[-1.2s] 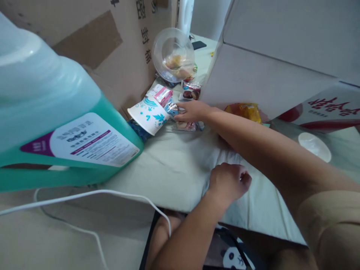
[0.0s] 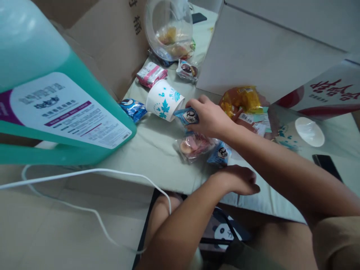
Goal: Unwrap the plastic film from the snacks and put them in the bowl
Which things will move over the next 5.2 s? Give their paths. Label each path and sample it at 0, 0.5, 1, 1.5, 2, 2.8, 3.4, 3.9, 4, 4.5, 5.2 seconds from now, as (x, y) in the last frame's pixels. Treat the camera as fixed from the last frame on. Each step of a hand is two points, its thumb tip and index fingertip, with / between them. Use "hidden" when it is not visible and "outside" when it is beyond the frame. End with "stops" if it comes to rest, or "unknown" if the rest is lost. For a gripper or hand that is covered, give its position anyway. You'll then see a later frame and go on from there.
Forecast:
blue snack packet: (187, 117) (303, 163) (277, 165) (267, 157) (257, 155) (270, 171) (259, 169) (259, 166) (265, 168) stops
clear plastic film: (187, 117) (288, 160) (280, 166) (272, 157) (260, 154) (268, 169) (256, 167) (252, 164) (257, 167) (274, 183) (251, 182)
white utility knife: hidden hidden (347, 201) (303, 165) (293, 177) (332, 185) stops
left hand: (257, 192)/(248, 191) (259, 146)/(247, 157) (279, 163)/(263, 147) (271, 165)/(262, 153) (257, 163)/(252, 151) (261, 165)/(257, 166) (227, 158)/(229, 163) (247, 156)/(243, 157) (252, 159)/(245, 159) (270, 202)/(265, 210) (239, 182)/(220, 185)
right hand: (189, 125)/(185, 109) (278, 166)/(305, 153) (304, 187)/(289, 185) (297, 170)/(288, 164) (283, 177)/(285, 191) (277, 182)/(272, 157) (291, 173)/(285, 169) (269, 172)/(264, 158) (277, 174)/(271, 166) (281, 203)/(270, 204) (263, 197)/(254, 191)

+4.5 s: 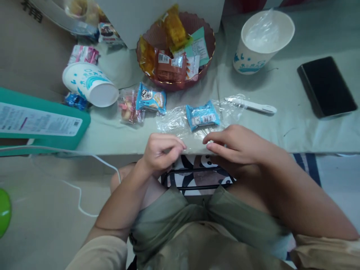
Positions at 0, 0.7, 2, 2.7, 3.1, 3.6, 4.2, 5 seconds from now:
blue snack packet: (202, 116) (202, 116) hidden (160, 36) stops
clear plastic film: (197, 126) (191, 133) (183, 118) (179, 123) (187, 130) (200, 137) (191, 124) (190, 130)
left hand: (179, 145)/(181, 153) (180, 137)/(163, 143) (150, 123)/(148, 124) (150, 120)/(155, 122) (150, 122)/(149, 131) (176, 119)/(176, 119) (178, 131)/(165, 106) (159, 146)/(153, 126)
right hand: (206, 144)/(208, 148) (195, 143)/(199, 141) unknown

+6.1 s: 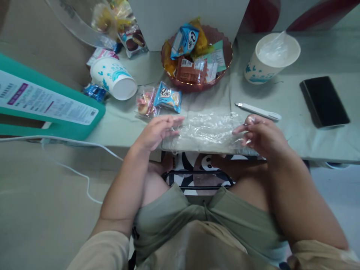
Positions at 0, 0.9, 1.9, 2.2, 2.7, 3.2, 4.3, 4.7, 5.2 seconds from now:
clear plastic film: (207, 130) (206, 140) (202, 141) (193, 137) (191, 139) (197, 145) (204, 125) (207, 133) (206, 119)
left hand: (176, 124)/(169, 127) (181, 157)/(172, 161) (174, 128)/(170, 129) (177, 133)/(171, 126) (171, 132)/(166, 123) (183, 141)/(184, 120) (191, 125)/(187, 127) (184, 131)/(195, 130) (199, 124)/(196, 123)
right hand: (241, 128)/(250, 127) (229, 125)/(231, 118) (228, 139)/(228, 118) (200, 142)/(200, 123) (201, 143)/(201, 122) (203, 152)/(202, 122) (218, 123)/(220, 131) (234, 105)/(225, 101) (213, 121)/(213, 114)

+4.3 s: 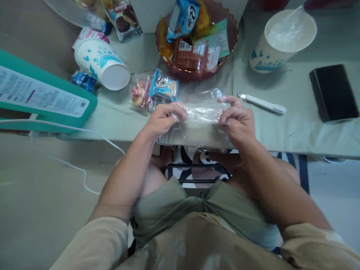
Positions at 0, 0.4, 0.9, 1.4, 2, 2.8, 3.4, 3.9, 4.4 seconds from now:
clear plastic film: (202, 119) (206, 127) (206, 112) (207, 116) (231, 113) (264, 66) (288, 32) stops
left hand: (188, 118)/(184, 121) (181, 124)/(193, 124) (197, 117)/(195, 116) (184, 106)/(178, 110) (238, 111)/(229, 96) (282, 45)/(286, 51) (301, 33)/(299, 38) (267, 51)/(271, 52) (279, 22)/(271, 46)
right hand: (218, 117)/(220, 125) (236, 96)/(227, 92) (212, 114)/(213, 107) (226, 107)/(224, 114) (231, 110)/(235, 112) (289, 56)/(280, 66) (266, 71)/(263, 74) (262, 68)/(260, 71) (255, 74)/(251, 79)

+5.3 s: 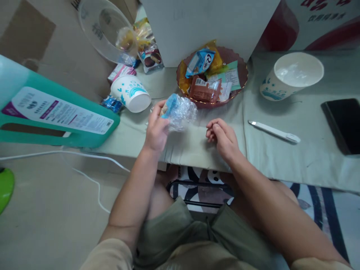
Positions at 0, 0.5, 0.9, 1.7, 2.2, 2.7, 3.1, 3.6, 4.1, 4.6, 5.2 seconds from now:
blue snack packet: (175, 110) (210, 123) (205, 122) (205, 123) (201, 125) (207, 138) (208, 136) (208, 127) (204, 133) (209, 137) (215, 134)
clear plastic film: (182, 113) (210, 123) (208, 123) (208, 124) (202, 124) (205, 133) (207, 132) (207, 122) (196, 137) (219, 144) (205, 144)
white utility knife: (274, 132) (274, 132) (268, 128) (220, 140) (252, 125) stops
left hand: (172, 117)/(175, 107) (211, 130)/(204, 112) (202, 126)/(201, 121) (205, 131)/(197, 119) (202, 131)/(194, 120) (194, 124)/(195, 125) (184, 120)/(182, 123) (189, 114)/(188, 111) (182, 124)/(181, 129) (204, 126)/(200, 127) (211, 129)/(203, 132)
right hand: (212, 122)/(207, 128) (214, 129)/(219, 123) (268, 133)/(267, 125) (220, 146)/(224, 158) (252, 131)/(252, 128) (224, 145)/(213, 132) (246, 135)/(240, 133) (234, 131)/(237, 112) (226, 141)/(214, 138) (220, 155)/(220, 155) (215, 144)/(221, 128)

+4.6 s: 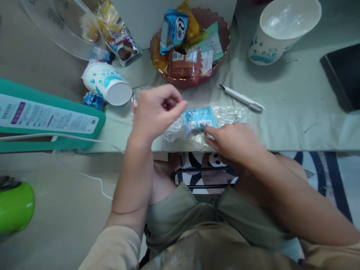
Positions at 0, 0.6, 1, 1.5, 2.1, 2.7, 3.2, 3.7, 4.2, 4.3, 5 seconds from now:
blue snack packet: (199, 120) (205, 116) (209, 116) (219, 121) (203, 38) stops
clear plastic film: (205, 124) (192, 126) (189, 127) (174, 121) (180, 128) (183, 131) (189, 121) (196, 100) (188, 72) (188, 67) (209, 51)
left hand: (184, 106)/(180, 107) (193, 107)/(186, 113) (188, 102)/(182, 108) (143, 98)/(141, 100) (155, 97)/(151, 101) (155, 108)/(156, 101) (161, 97)/(152, 88) (158, 91)/(150, 90) (135, 78)/(142, 86) (133, 78)/(139, 85) (145, 103)/(135, 84)
right hand: (209, 136)/(211, 136) (201, 124)/(207, 107) (201, 122)/(209, 97) (211, 131)/(211, 94) (204, 64)/(198, 28) (215, 93)/(219, 95) (223, 94)/(229, 94) (256, 70)/(264, 65) (244, 74)/(246, 79) (249, 71)/(251, 78) (262, 83)/(277, 60)

